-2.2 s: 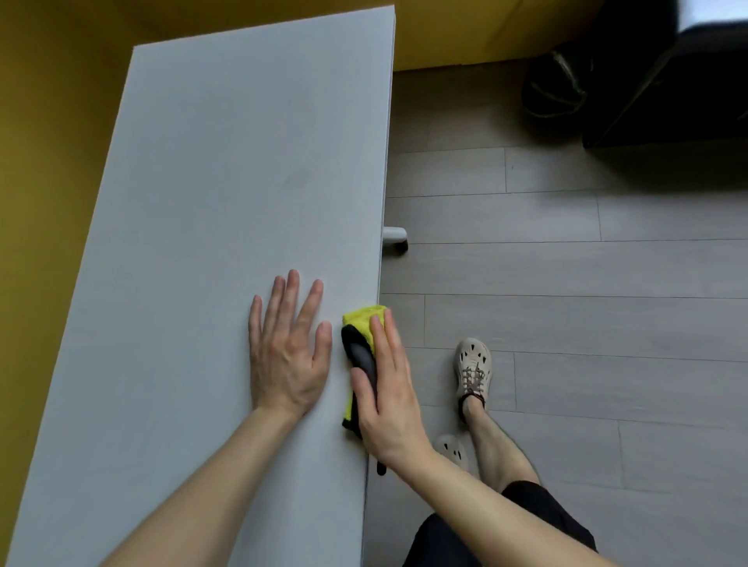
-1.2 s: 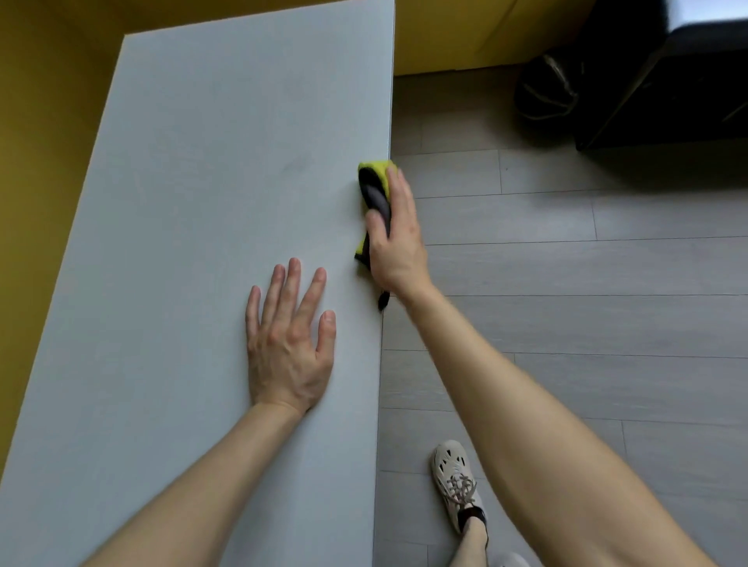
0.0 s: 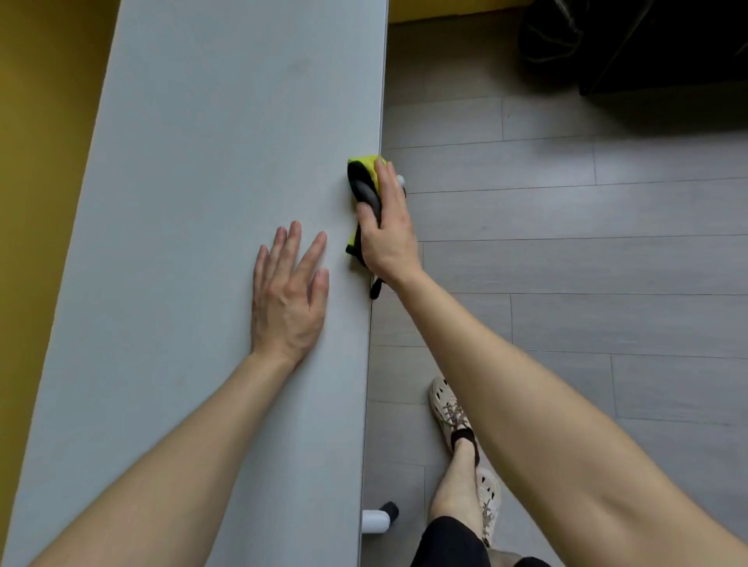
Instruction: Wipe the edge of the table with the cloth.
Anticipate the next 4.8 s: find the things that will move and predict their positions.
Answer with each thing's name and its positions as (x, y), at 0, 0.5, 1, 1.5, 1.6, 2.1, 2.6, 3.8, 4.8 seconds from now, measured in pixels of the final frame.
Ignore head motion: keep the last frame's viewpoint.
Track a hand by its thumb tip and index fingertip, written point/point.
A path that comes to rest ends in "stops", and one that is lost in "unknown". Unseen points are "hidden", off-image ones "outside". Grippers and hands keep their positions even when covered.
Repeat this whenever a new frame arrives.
yellow and black cloth: (366, 199) (357, 362) (352, 465) (352, 464) (351, 492) (347, 494) (348, 460) outside outside
left hand: (319, 268)/(317, 232) (318, 384)/(314, 341) (318, 383)/(314, 340) (318, 381)/(314, 338) (319, 382)/(315, 338) (318, 380)/(315, 337) (310, 459)/(315, 414) outside outside
right hand: (364, 203)/(380, 159) (352, 369)/(368, 318) (343, 475)/(359, 421) (346, 470)/(361, 418) (346, 494)/(358, 440) (345, 502)/(356, 450) (351, 478)/(363, 419) outside/(361, 545) outside

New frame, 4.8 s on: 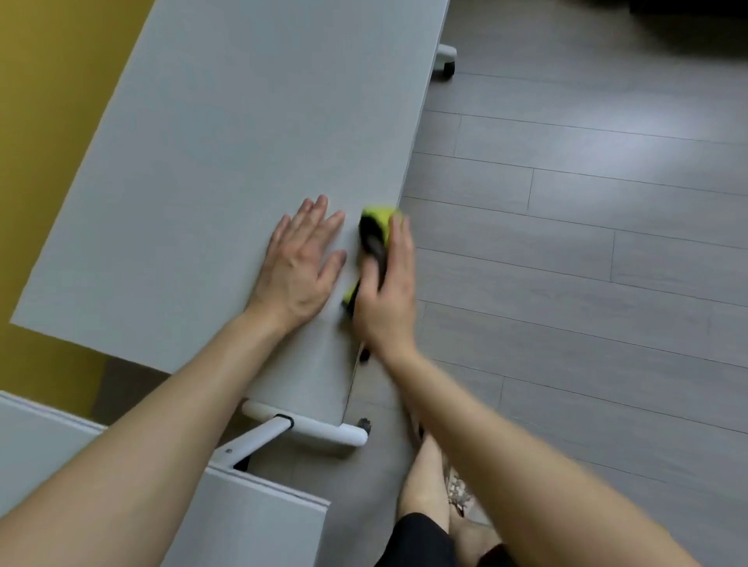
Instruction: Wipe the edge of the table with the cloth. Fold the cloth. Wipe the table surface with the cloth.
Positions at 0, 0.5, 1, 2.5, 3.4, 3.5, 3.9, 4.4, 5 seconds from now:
yellow and black cloth: (373, 249) (339, 397) (339, 393) (222, 222) (164, 350) (158, 350) (67, 320) (71, 321) (47, 310)
left hand: (342, 250)/(339, 212) (310, 364)/(298, 280) (309, 359)/(299, 279) (216, 221)/(192, 219) (150, 340)/(143, 363) (167, 339)/(129, 365) (73, 303)/(41, 319) (74, 308)/(37, 325) (44, 297)/(16, 311)
right hand: (369, 256)/(392, 212) (330, 402)/(359, 348) (327, 399)/(361, 349) (233, 188)/(243, 193) (132, 285)/(108, 282) (144, 287)/(116, 286) (159, 282)/(119, 277) stops

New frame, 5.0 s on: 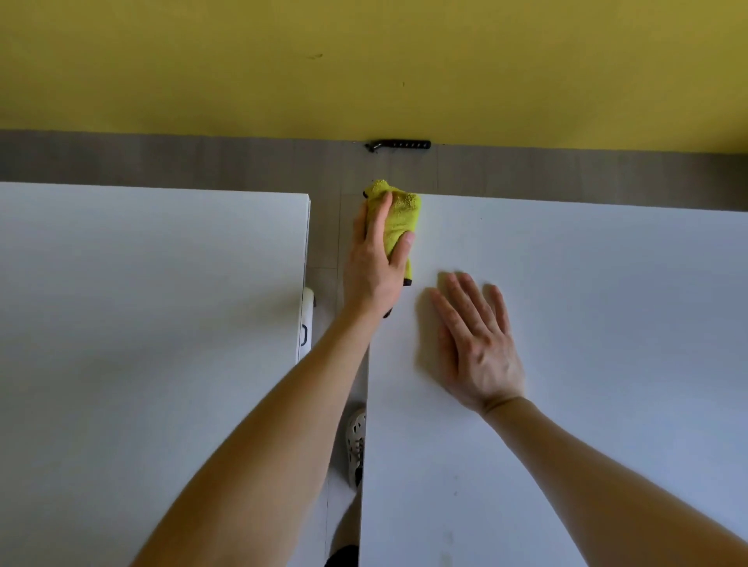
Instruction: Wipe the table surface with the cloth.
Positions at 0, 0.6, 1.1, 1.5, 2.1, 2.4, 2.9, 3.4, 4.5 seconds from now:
yellow and black cloth: (395, 226) (394, 293) (387, 399) (385, 542) (386, 501) (393, 249) (375, 365) (449, 262) (392, 205)
left hand: (409, 227)/(387, 194) (407, 303)/(387, 263) (400, 411)/(380, 365) (398, 563)/(377, 507) (397, 517)/(379, 464) (402, 255)/(381, 220) (373, 380)/(376, 329) (391, 270)/(369, 241) (415, 289)/(385, 250)
right hand: (448, 324)/(447, 286) (447, 324)/(443, 284) (450, 356)/(457, 313) (454, 380)/(460, 328) (451, 381)/(460, 330) (449, 386)/(457, 333) (457, 294)/(459, 303) (423, 274)/(447, 229) (372, 200)/(394, 192)

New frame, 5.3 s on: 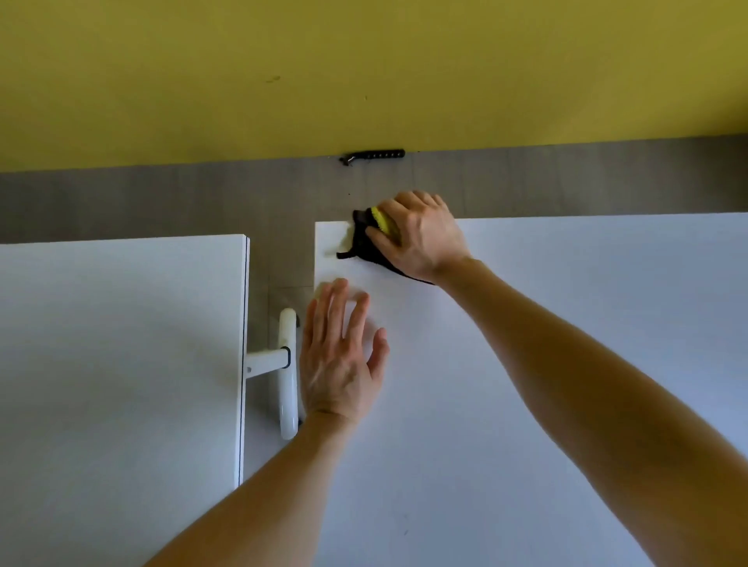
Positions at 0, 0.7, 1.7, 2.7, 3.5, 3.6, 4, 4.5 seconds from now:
yellow and black cloth: (386, 240) (462, 236) (606, 226) (582, 231) (725, 232) outside (672, 233) (657, 226)
left hand: (378, 323)/(357, 292) (378, 322)/(358, 291) (539, 372)/(504, 263) (543, 372)/(510, 261) (542, 369)/(528, 258) (588, 369)/(574, 259) (682, 374)/(652, 259) (681, 373)/(655, 258)
right hand: (371, 229)/(387, 220) (461, 229)/(467, 222) (598, 219)/(609, 230) (575, 222)/(577, 216) (718, 219)/(717, 214) outside (673, 225)/(667, 218) (653, 218)/(648, 223)

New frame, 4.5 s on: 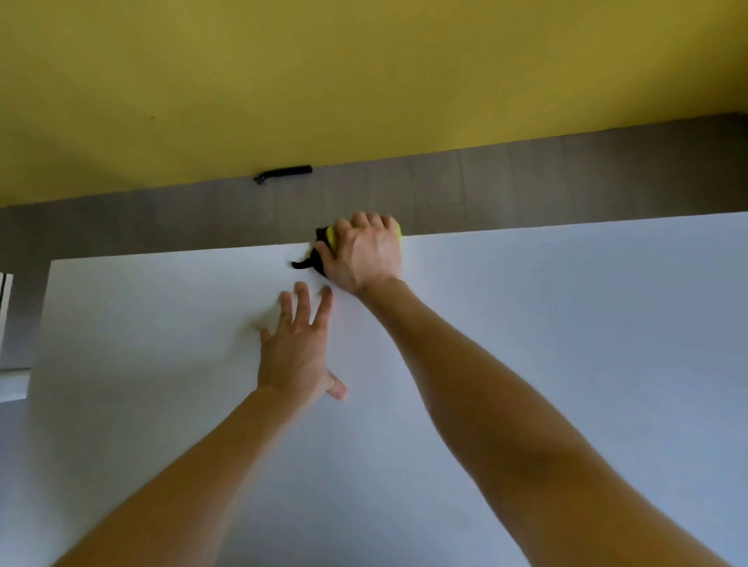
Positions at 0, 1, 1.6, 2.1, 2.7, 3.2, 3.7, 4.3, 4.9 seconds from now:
yellow and black cloth: (345, 249) (507, 247) (453, 249) (510, 237) (543, 234) outside (677, 233) (741, 227) outside
left hand: (354, 389)/(326, 281) (358, 389)/(326, 279) (399, 390)/(353, 284) (527, 384)/(488, 271) (523, 383)/(486, 269) (522, 389)/(483, 270) (655, 369)/(643, 264) (712, 373)/(660, 253) (746, 366)/(714, 249)
right hand: (322, 243)/(348, 245) (483, 236)/(507, 226) (434, 238)/(455, 239) (478, 244)/(509, 242) (517, 230)/(536, 231) (738, 211)/outside (661, 224)/(657, 214) (731, 225)/(723, 218) outside/(742, 220)

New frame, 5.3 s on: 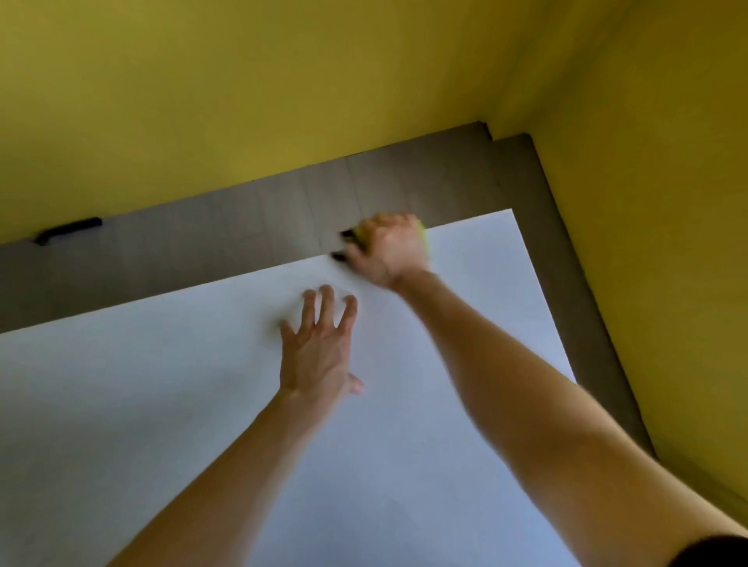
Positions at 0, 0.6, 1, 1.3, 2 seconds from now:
yellow and black cloth: (376, 243) (430, 229) (490, 221) (524, 279) (450, 374)
left hand: (369, 383)/(352, 286) (366, 379)/(350, 285) (369, 378)/(352, 283) (367, 381)/(351, 286) (349, 418)/(336, 362)
right hand: (345, 240)/(368, 245) (401, 215)/(419, 226) (473, 211)/(490, 205) (505, 285)/(536, 270) (461, 369)/(473, 342)

